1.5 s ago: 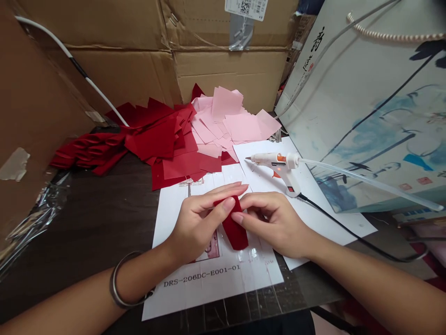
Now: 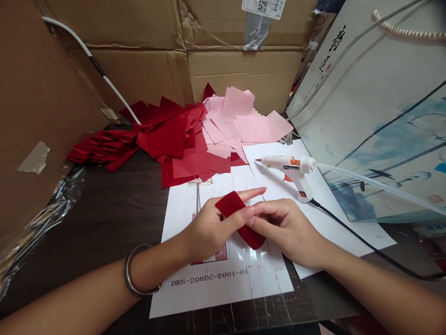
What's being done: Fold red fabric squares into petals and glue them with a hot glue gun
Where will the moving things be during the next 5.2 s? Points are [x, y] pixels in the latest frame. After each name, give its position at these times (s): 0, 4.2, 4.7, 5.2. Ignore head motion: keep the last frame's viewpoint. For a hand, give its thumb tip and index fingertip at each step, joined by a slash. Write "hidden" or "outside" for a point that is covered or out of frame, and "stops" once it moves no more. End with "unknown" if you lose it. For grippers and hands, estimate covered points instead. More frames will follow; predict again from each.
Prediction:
folded red fabric piece: [241, 220] [229, 215] [227, 204] [224, 198]
left hand: [251, 206]/[262, 188] [238, 184]/[252, 199] [240, 175]/[249, 194] [234, 170]/[246, 186]

